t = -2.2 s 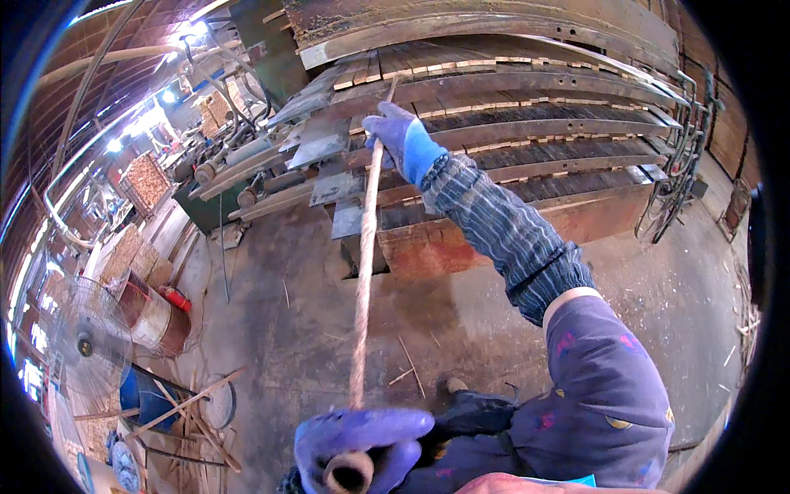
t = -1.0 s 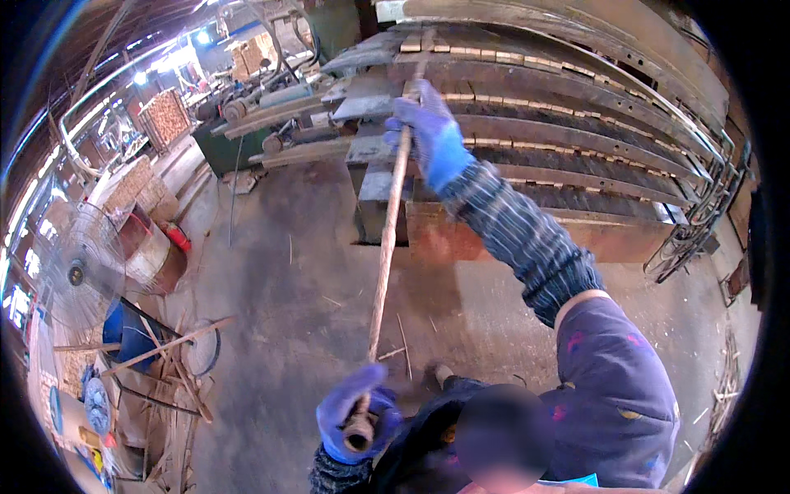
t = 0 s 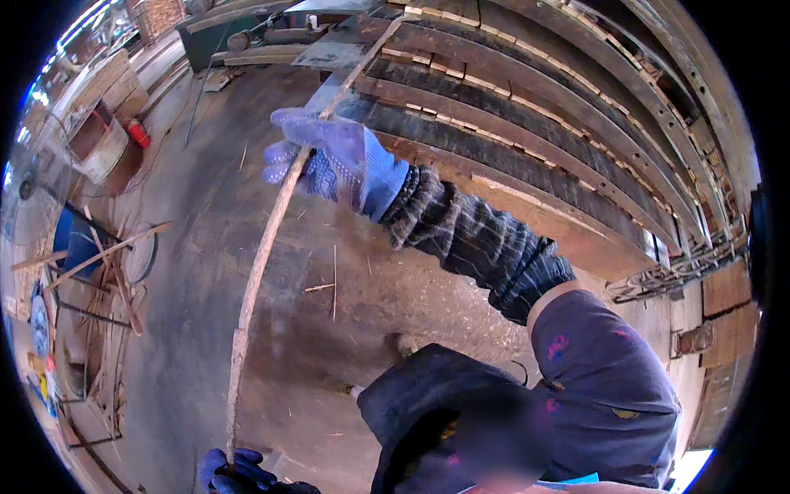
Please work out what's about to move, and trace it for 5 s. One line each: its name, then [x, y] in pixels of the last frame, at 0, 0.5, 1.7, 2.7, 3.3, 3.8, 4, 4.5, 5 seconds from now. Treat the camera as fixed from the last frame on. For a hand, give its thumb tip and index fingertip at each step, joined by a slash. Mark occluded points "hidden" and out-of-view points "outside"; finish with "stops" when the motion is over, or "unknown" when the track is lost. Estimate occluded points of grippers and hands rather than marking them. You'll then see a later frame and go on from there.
long hooked metal rod with pipe handle: [274, 222] [331, 225] [337, 204] [403, 331] [382, 330] [387, 330] [386, 323] [392, 318] [431, 337]
left hand: [220, 475]/[232, 466] [321, 489]/[317, 458] outside/[318, 468] [293, 455]/[296, 436] [327, 485]/[321, 457] [343, 472]/[361, 471] [336, 472]/[360, 474] [333, 478]/[354, 470] [350, 470]/[354, 452]
right hand: [302, 122]/[279, 121] [348, 79]/[339, 78] [357, 50]/[344, 59] [433, 261]/[424, 249] [407, 229]/[397, 218] [401, 249]/[395, 236] [402, 242]/[393, 225] [412, 235]/[402, 215] [456, 270]/[447, 254]

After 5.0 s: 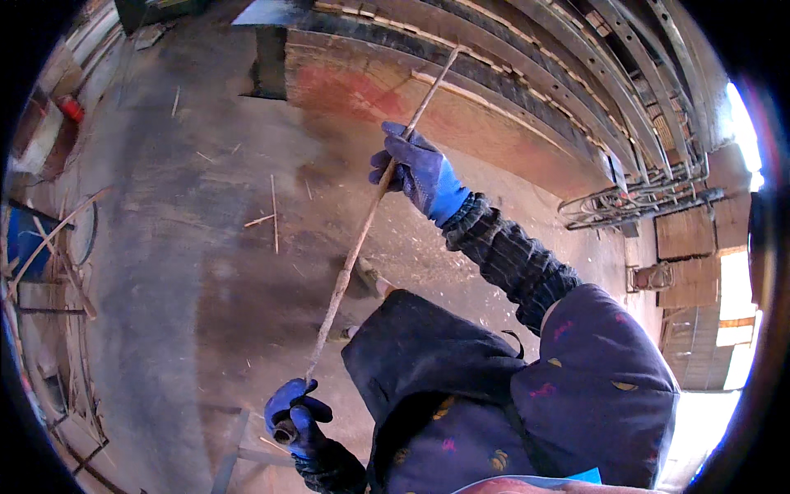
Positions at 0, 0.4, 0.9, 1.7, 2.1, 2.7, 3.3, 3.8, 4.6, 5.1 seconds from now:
long hooked metal rod with pipe handle: [372, 212] [435, 208] [528, 182] [537, 194] [546, 222] [567, 234] [591, 224] [591, 236] [593, 233] [562, 272]
left hand: [298, 407]/[301, 382] [376, 367]/[377, 350] [535, 293]/[537, 277] [542, 292]/[540, 274] [542, 324]/[536, 308] [556, 330]/[556, 313] [587, 296]/[591, 275] [582, 314]/[582, 296] [588, 314]/[591, 294] [553, 343]/[550, 329]
right hand: [396, 138]/[385, 128] [457, 140]/[443, 134] [518, 118]/[507, 115] [524, 126]/[518, 129] [537, 165]/[531, 163] [562, 188]/[559, 186] [587, 179]/[584, 175] [586, 195]/[582, 191] [584, 192]/[580, 188] [563, 224]/[556, 220]

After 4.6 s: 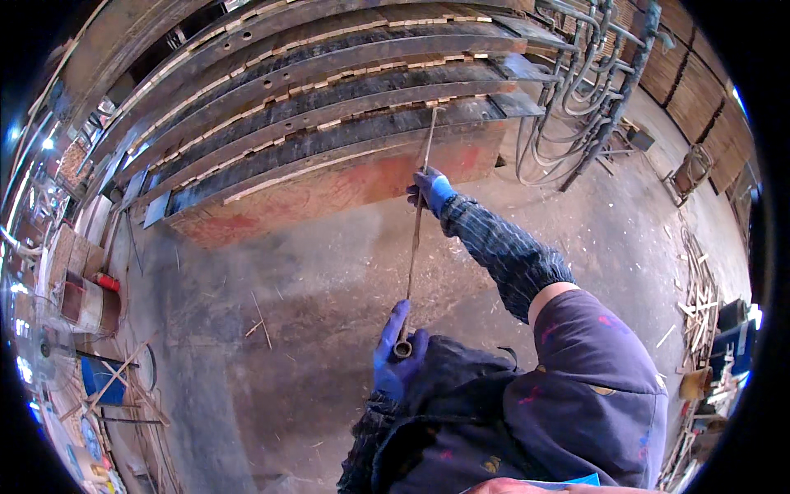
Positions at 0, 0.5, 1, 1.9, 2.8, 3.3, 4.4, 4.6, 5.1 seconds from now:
long hooked metal rod with pipe handle: [418, 220] [388, 295] [298, 365] [168, 428] [85, 418] [75, 416] [100, 421] [98, 415] hidden
left hand: [421, 336]/[406, 310] [367, 385]/[358, 369] [308, 396]/[307, 393] [191, 442]/[194, 444] [97, 429]/[100, 430] [81, 419]/[83, 419] [117, 430]/[116, 434] [130, 420]/[127, 421] [127, 379]/[125, 378]
right hand: [416, 174]/[415, 173] [404, 229]/[403, 228] [369, 290]/[371, 292] [190, 342]/[191, 344] [132, 328]/[135, 329] [124, 358]/[128, 355] [137, 351]/[142, 349] [155, 358]/[159, 357] [142, 334]/[153, 325]

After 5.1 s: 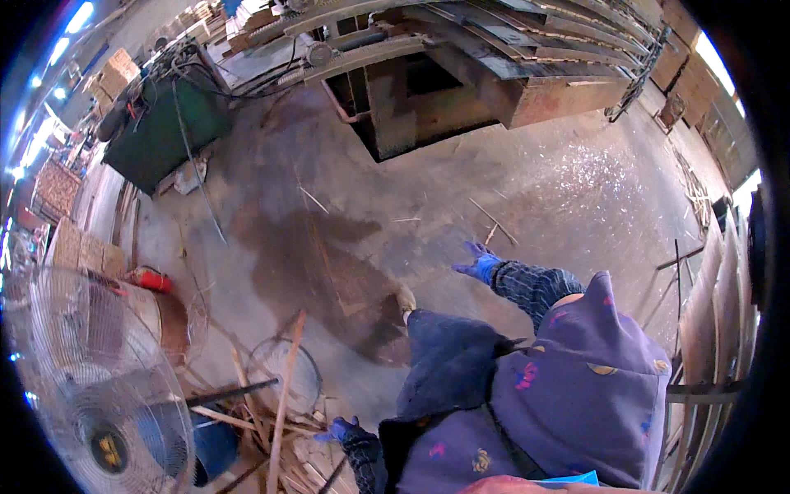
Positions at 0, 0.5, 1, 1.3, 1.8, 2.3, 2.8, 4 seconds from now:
left hand: [345, 416]/[336, 417] [312, 343]/[304, 342] [258, 290]/[255, 287] [223, 249]/[221, 247] [235, 195]/[236, 191] [197, 216]/[199, 215] [202, 200]/[206, 201] [212, 126]/[214, 124]
right hand: [459, 268]/[473, 245] [440, 188]/[453, 182] [356, 168]/[369, 167] [327, 162]/[339, 161] [343, 170]/[353, 172] [302, 185]/[305, 187] [299, 172]/[302, 175] [264, 60]/[267, 62]

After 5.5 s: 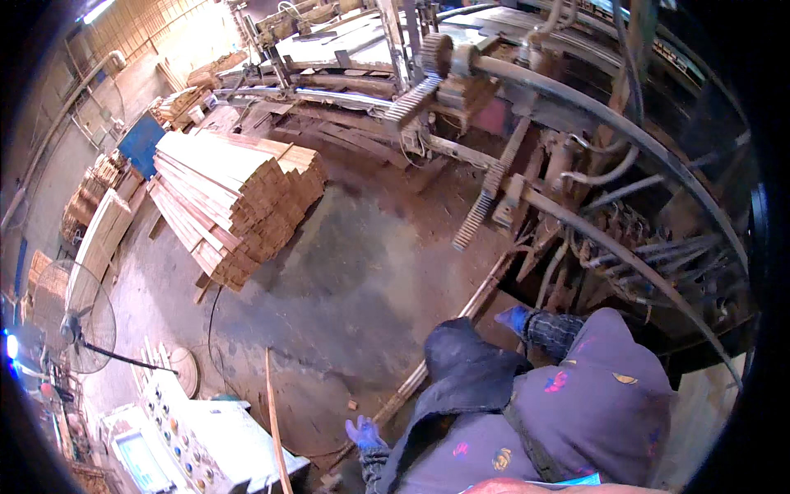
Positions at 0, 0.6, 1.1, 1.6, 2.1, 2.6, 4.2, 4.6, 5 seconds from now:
left hand: [354, 421]/[353, 418] [279, 293]/[279, 295] [261, 257]/[258, 257] [302, 177]/[303, 175] [307, 164]/[308, 164] [309, 153]/[311, 155] [332, 142]/[331, 145] stops
right hand: [494, 319]/[498, 322] [366, 240]/[373, 245] [365, 225]/[373, 229] [382, 202]/[389, 211] [384, 169]/[389, 177] [370, 176]/[376, 182] [479, 44]/[497, 45] [510, 59]/[523, 60] unknown

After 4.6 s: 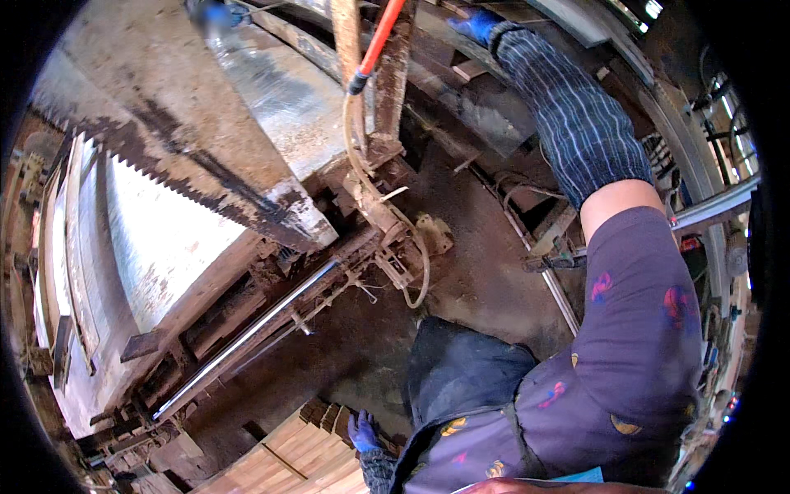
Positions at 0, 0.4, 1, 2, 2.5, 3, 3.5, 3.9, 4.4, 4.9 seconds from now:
left hand: [361, 413]/[352, 410] [352, 418]/[340, 415] [352, 405]/[342, 401] [362, 402]/[353, 399] [351, 409]/[342, 405] [350, 417]/[341, 412] [336, 418]/[326, 411] [351, 432]/[343, 423] [364, 424]/[353, 420] [359, 417]/[349, 413]

